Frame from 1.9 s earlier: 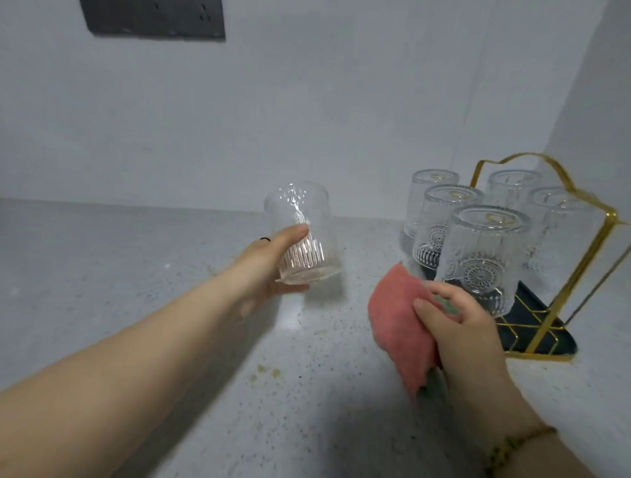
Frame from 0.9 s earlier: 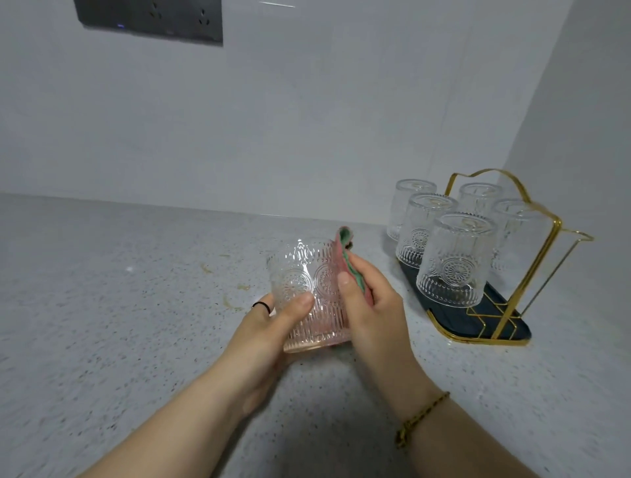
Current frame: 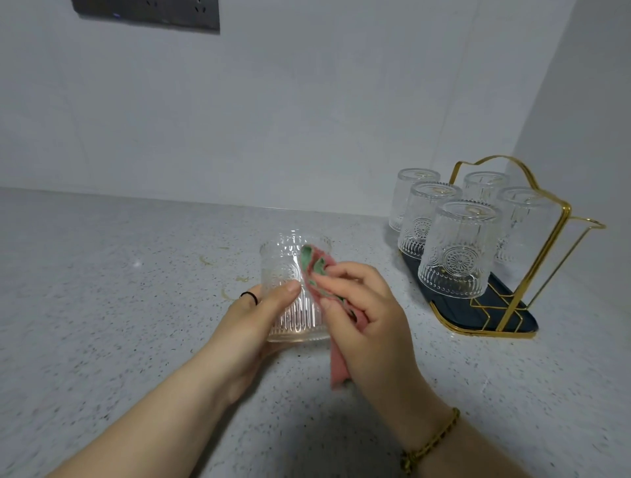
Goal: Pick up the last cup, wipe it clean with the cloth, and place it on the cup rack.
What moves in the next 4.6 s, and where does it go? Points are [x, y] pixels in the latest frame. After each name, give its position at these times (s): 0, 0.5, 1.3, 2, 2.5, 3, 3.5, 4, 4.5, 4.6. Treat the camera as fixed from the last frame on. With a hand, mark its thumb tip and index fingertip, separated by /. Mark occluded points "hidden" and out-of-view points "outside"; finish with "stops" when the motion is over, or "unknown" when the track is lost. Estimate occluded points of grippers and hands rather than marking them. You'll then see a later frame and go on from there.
clear embossed glass cup: [297, 287] [301, 280] [284, 274] [289, 266] [287, 271] [284, 265] [284, 262] [300, 266] [297, 274] [293, 282]
pink and green cloth: [333, 307] [345, 315] [332, 321] [332, 325] [333, 315] [333, 314] [331, 312] [347, 288] [348, 301] [344, 302]
left hand: [314, 287]/[314, 288] [289, 271]/[322, 280] [297, 287]/[320, 288] [301, 285]/[318, 273] [315, 287]/[312, 292] [295, 283]/[310, 279] [290, 274]/[303, 270] [308, 289]/[324, 279] [292, 280]/[312, 288] [300, 285]/[321, 295]
right hand: [312, 295]/[301, 265] [327, 286]/[333, 255] [320, 299]/[311, 272] [318, 295]/[315, 271] [312, 305]/[319, 261] [322, 302]/[311, 274] [323, 301]/[310, 272] [342, 295]/[350, 245] [336, 290]/[330, 274] [332, 293]/[326, 273]

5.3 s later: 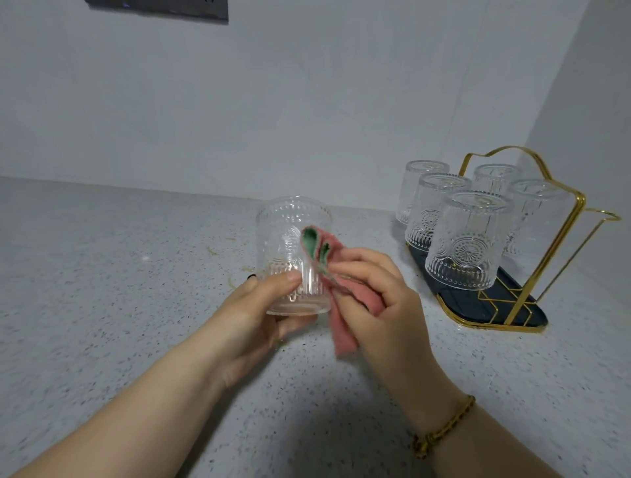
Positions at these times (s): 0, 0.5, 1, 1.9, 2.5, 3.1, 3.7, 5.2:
clear embossed glass cup: [296, 255] [293, 251] [296, 262] [318, 275] [304, 259] [311, 264] [316, 262] [317, 260]
pink and green cloth: [343, 288] [331, 304] [348, 289] [368, 272] [352, 293] [357, 267] [366, 265] [366, 268]
left hand: [315, 293]/[326, 278] [283, 256]/[308, 269] [305, 285]/[313, 284] [323, 312]/[329, 285] [312, 278]/[302, 258] [320, 287]/[335, 293] [321, 290]/[333, 287] [328, 301]/[339, 281]
right hand: [327, 292]/[320, 271] [313, 298]/[315, 279] [330, 286]/[323, 261] [355, 268]/[352, 237] [332, 281]/[332, 255] [341, 279]/[340, 230] [352, 270]/[354, 221] [350, 261]/[344, 235]

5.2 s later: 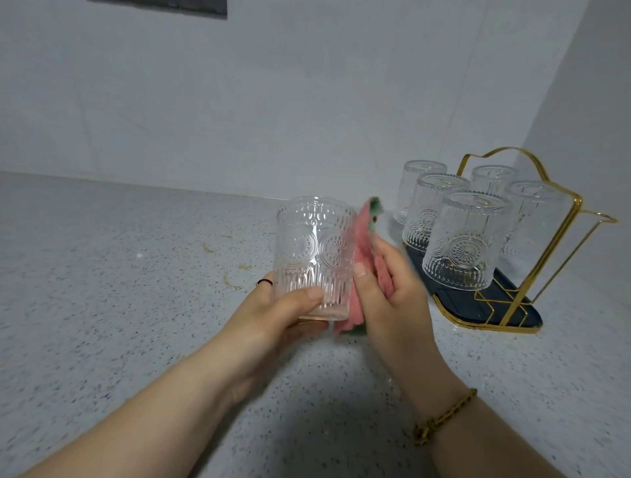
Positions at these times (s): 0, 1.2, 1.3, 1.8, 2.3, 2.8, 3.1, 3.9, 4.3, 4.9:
clear embossed glass cup: [314, 258] [302, 250] [295, 257] [288, 246] [298, 249] [310, 254] [297, 241] [329, 266] [316, 278] [336, 301]
pink and green cloth: [364, 267] [346, 276] [340, 280] [335, 293] [340, 291] [346, 278] [335, 303] [396, 262] [351, 272] [340, 303]
left hand: [325, 299]/[336, 280] [295, 256]/[304, 265] [317, 270]/[320, 278] [299, 275]/[313, 282] [295, 260]/[297, 264] [303, 280]/[321, 287] [283, 261]/[316, 265] [313, 312]/[329, 303] [297, 265]/[314, 281] [308, 323]/[313, 245]
right hand: [348, 260]/[342, 233] [331, 285]/[332, 242] [323, 294]/[316, 246] [328, 289]/[316, 258] [325, 286]/[334, 254] [332, 279]/[327, 239] [319, 288]/[325, 267] [391, 245]/[394, 233] [366, 248]/[353, 261] [335, 295]/[310, 287]

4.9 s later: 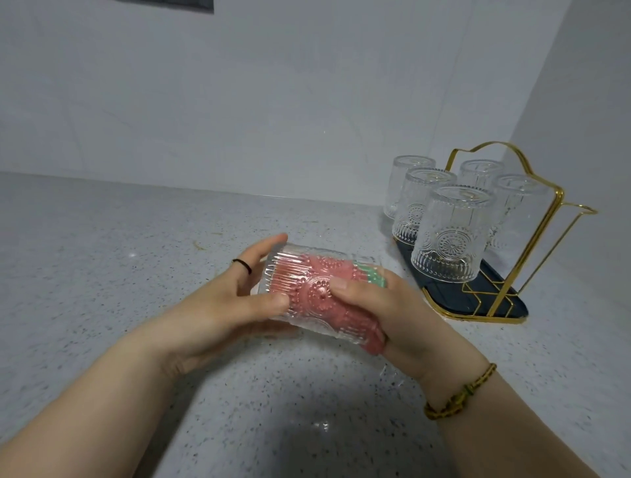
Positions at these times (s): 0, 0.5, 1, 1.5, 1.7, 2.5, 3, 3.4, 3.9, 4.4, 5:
clear embossed glass cup: [323, 294] [315, 304] [309, 304] [307, 312] [313, 304] [307, 307] [307, 306] [309, 306] [265, 257] [291, 281] [294, 284]
pink and green cloth: [327, 297] [319, 300] [310, 302] [309, 308] [316, 306] [301, 306] [301, 307] [312, 310] [353, 283] stops
left hand: [294, 315]/[301, 240] [309, 310]/[323, 297] [301, 279]/[317, 298] [306, 290]/[317, 301] [301, 299]/[310, 282] [298, 275]/[311, 298] [292, 271]/[314, 297] [285, 287]/[310, 285] [233, 224]/[263, 230] [266, 240]/[286, 248] [266, 267]/[302, 253]
right hand: [323, 288]/[298, 281] [305, 330]/[275, 300] [293, 329]/[276, 301] [284, 337]/[264, 303] [318, 315]/[266, 281] [287, 342]/[281, 327] [288, 339]/[270, 307] [302, 346]/[266, 297] [334, 270]/[336, 251] [360, 239]/[337, 239] [324, 271]/[324, 263]

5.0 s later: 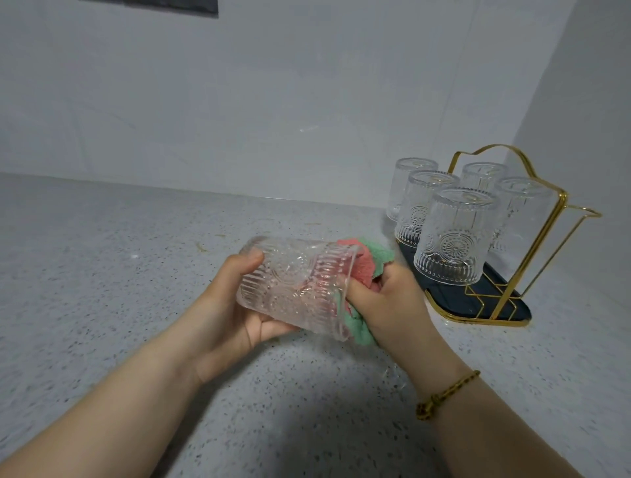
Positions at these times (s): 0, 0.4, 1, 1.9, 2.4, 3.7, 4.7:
clear embossed glass cup: [298, 286] [304, 288] [305, 287] [310, 283] [307, 283] [263, 236] [268, 239]
pink and green cloth: [356, 286] [350, 300] [346, 301] [351, 296] [352, 297] [354, 285] [316, 327]
left hand: [271, 269]/[306, 255] [298, 250]/[308, 275] [277, 237]/[304, 260] [296, 259]/[302, 254] [296, 267]/[294, 237] [298, 279]/[297, 250] [308, 285]/[286, 238]
right hand: [327, 273]/[327, 266] [332, 264]/[336, 280] [337, 267]/[349, 286] [343, 262]/[348, 282] [341, 262]/[349, 286] [376, 241]/[339, 256] [314, 312]/[310, 308]

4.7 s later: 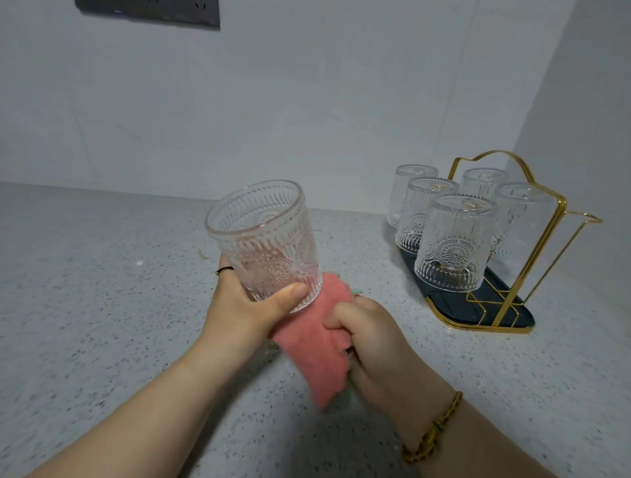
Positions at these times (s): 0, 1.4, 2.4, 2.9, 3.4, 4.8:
clear embossed glass cup: [267, 247] [280, 258] [392, 225] [610, 152] [568, 217] [607, 259]
pink and green cloth: [315, 335] [354, 299] [539, 314] [537, 338] [535, 349] [543, 391]
left hand: [306, 294]/[286, 246] [310, 294]/[275, 244] [414, 252]/[372, 196] outside/[590, 90] [622, 215]/[602, 167] [530, 359]/[524, 367]
right hand: [313, 320]/[309, 316] [352, 295]/[371, 292] [542, 316]/[571, 322] [543, 317]/[527, 311] [550, 322]/[509, 311] [547, 362]/[540, 343]

